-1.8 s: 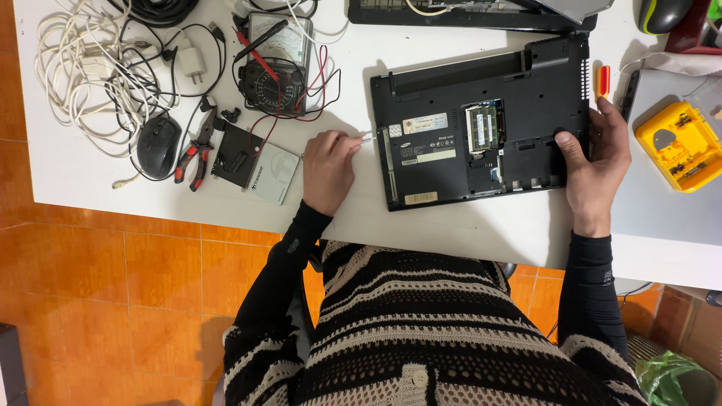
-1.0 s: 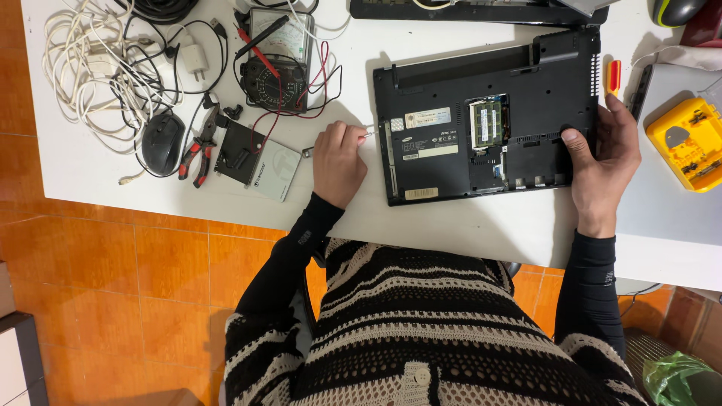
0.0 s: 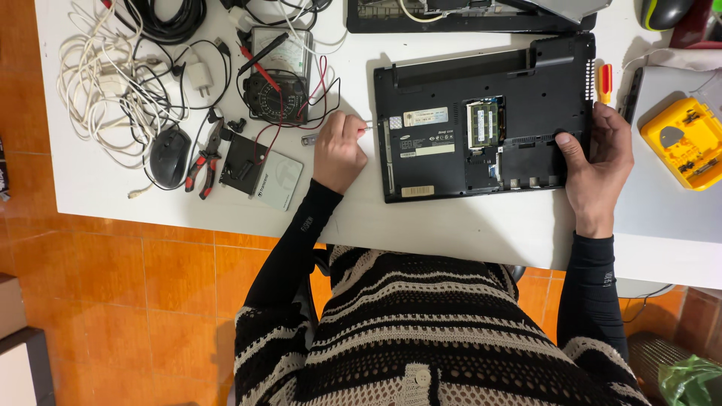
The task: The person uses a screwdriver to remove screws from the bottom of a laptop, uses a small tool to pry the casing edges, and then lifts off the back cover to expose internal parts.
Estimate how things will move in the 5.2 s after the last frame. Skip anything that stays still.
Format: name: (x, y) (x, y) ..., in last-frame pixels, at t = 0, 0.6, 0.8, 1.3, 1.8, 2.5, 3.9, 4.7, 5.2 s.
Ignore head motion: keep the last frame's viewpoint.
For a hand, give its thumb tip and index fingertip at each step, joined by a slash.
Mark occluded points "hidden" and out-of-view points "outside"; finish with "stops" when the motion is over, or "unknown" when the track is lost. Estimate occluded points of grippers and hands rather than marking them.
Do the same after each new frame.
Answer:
left hand: (351, 132)/(358, 130) (354, 132)/(361, 129) (355, 131)/(360, 127) (354, 126)/(361, 119) (356, 131)/(365, 126) (355, 131)/(362, 126) (358, 143)/(361, 129) (360, 146)/(364, 132) (365, 142)/(367, 125)
right hand: (557, 135)/(595, 110) (559, 136)/(598, 102) (560, 135)/(599, 106) (560, 134)/(598, 109) (562, 133)/(601, 108) (563, 135)/(605, 105) (568, 133)/(614, 100) (564, 132)/(607, 99) (566, 134)/(611, 104)

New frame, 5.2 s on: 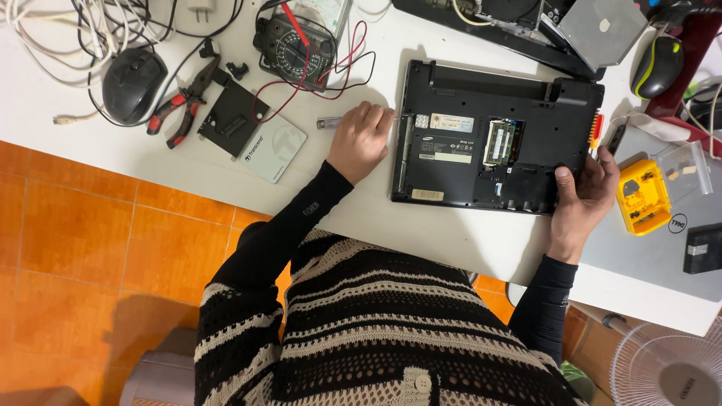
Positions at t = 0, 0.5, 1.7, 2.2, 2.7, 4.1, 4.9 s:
black Samsung laptop: (496, 139) (496, 139) (490, 151) (493, 149) (484, 154) (482, 157) (474, 152)
small clear-handled screwdriver: (357, 121) (357, 116) (355, 143) (351, 134) (350, 136) (350, 144) hidden
left hand: (378, 134)/(387, 118) (373, 137)/(383, 120) (369, 145)/(358, 142) (364, 136)/(365, 127) (364, 142)/(361, 138) (360, 146)/(364, 139) (368, 142)/(365, 132)
right hand: (558, 168)/(598, 152) (559, 168)/(603, 148) (552, 176)/(594, 153) (553, 175)/(596, 152) (551, 176)/(593, 152) (546, 176)/(586, 152) (551, 148)/(595, 127)

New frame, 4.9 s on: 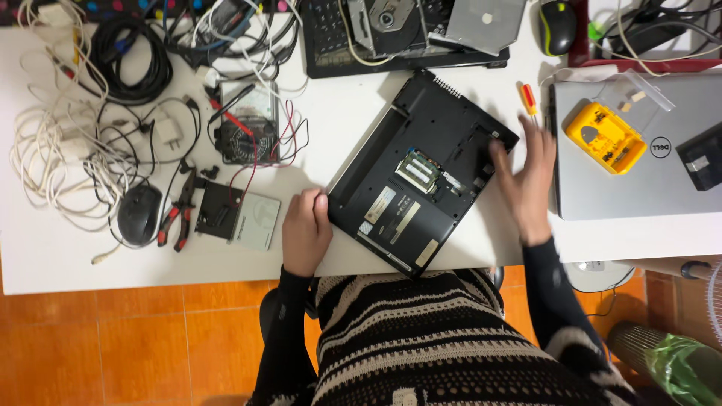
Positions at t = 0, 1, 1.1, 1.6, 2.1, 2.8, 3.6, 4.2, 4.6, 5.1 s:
black Samsung laptop: (420, 174) (389, 139) (398, 136) (400, 152) (425, 149) (426, 163) (405, 148) (447, 133) (463, 136) (452, 132)
small clear-handled screwdriver: hidden (402, 226) (427, 217) (498, 198) (510, 159) (509, 173) (518, 165) (512, 194) (503, 198) (497, 200)
left hand: (324, 197)/(321, 189) (406, 230)/(405, 212) (423, 224)/(417, 199) (429, 267)/(458, 225) (486, 242)/(499, 204) (368, 157)/(325, 126) (459, 224)/(469, 182) (470, 205)/(486, 173) (479, 208)/(491, 163) (467, 206)/(478, 170)
right hand: (494, 145)/(523, 114) (446, 141)/(444, 119) (442, 210)/(436, 183) (492, 194)/(492, 178) (503, 162)/(506, 165) (500, 173)/(515, 149) (513, 176)/(512, 155) (522, 202)/(521, 189) (517, 206)/(510, 195) (514, 210)/(501, 194)

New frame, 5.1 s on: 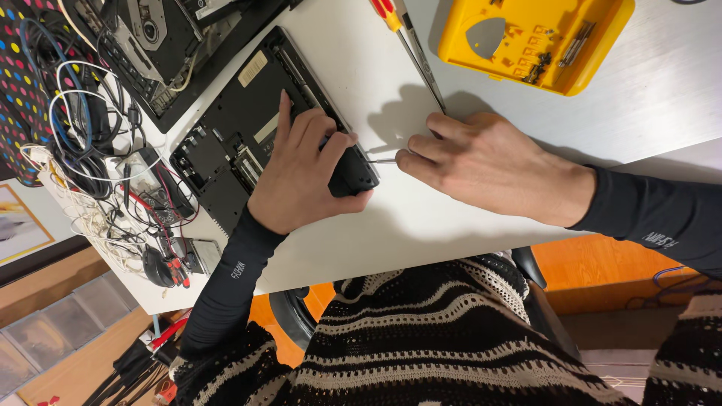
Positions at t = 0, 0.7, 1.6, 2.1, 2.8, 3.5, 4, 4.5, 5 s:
black Samsung laptop: (271, 133) (257, 145) (247, 157) (247, 160) (247, 160) (239, 159) (238, 157) (243, 155) (248, 151)
small clear-handled screwdriver: (408, 160) (384, 158) (372, 144) (369, 144) (371, 149) (362, 145) (367, 146) (374, 147) (377, 148)
left hand: (366, 189)/(350, 142) (360, 194)/(340, 148) (357, 198)/(323, 165) (359, 200)/(323, 167) (359, 203)/(323, 174) (352, 199)/(312, 161) (355, 203)/(315, 150) (359, 209)/(302, 151) (369, 205)/(328, 150)
right hand: (447, 160)/(411, 149) (408, 154)/(398, 151) (403, 152)/(381, 139) (402, 151)/(380, 141) (402, 154)/(378, 148) (397, 147)/(368, 138) (381, 158)/(375, 145) (389, 156)/(382, 147) (399, 154)/(378, 143)

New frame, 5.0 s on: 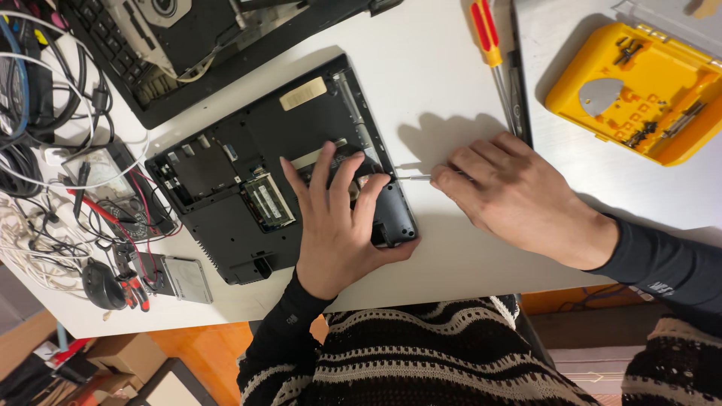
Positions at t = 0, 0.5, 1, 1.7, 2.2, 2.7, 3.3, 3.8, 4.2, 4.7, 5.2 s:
black Samsung laptop: (284, 174) (296, 168) (301, 163) (299, 163) (298, 163) (296, 164) (291, 164) (292, 166) (290, 169) stops
small clear-handled screwdriver: (438, 177) (436, 177) (435, 181) (427, 183) (425, 181) (423, 180) (422, 179) (419, 180) (414, 180) (410, 179) (410, 175)
left hand: (422, 238)/(383, 177) (418, 228)/(386, 176) (418, 231)/(387, 179) (415, 231)/(381, 178) (413, 231)/(379, 177) (412, 231)/(377, 175) (412, 229)/(377, 175) (411, 231)/(377, 176) (408, 230)/(376, 176) stops
right hand: (463, 186)/(440, 172) (466, 188)/(444, 170) (466, 196)/(448, 179) (456, 204)/(444, 192) (450, 194)/(437, 186) (455, 195)/(431, 176) (454, 194)/(432, 187) (448, 203)/(432, 187) (443, 199)/(432, 186) (444, 193)/(413, 172) (433, 183)/(414, 173)

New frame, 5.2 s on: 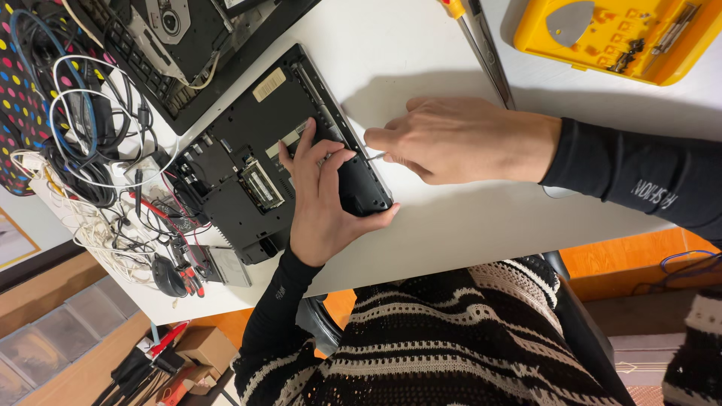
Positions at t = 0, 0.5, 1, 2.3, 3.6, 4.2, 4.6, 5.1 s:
black Samsung laptop: (278, 156) (278, 157) (281, 159) (268, 169) (269, 177) (265, 164) (261, 177) (284, 197)
small clear-handled screwdriver: (388, 153) (386, 156) (387, 148) (365, 153) (385, 157) (403, 154) (417, 160) (417, 160)
left hand: (394, 206)/(350, 155) (392, 203)/(348, 155) (393, 199)/(349, 153) (390, 198)/(343, 156) (381, 218)/(334, 150) (374, 200)/(337, 140) (372, 204)/(338, 151) (392, 241)/(368, 192)
right hand: (410, 158)/(392, 151) (411, 161)/(392, 147) (423, 148)/(400, 142) (407, 136)/(397, 139) (390, 157)/(402, 139) (413, 155)/(416, 141) (384, 201)/(378, 180) (399, 196)/(389, 179)

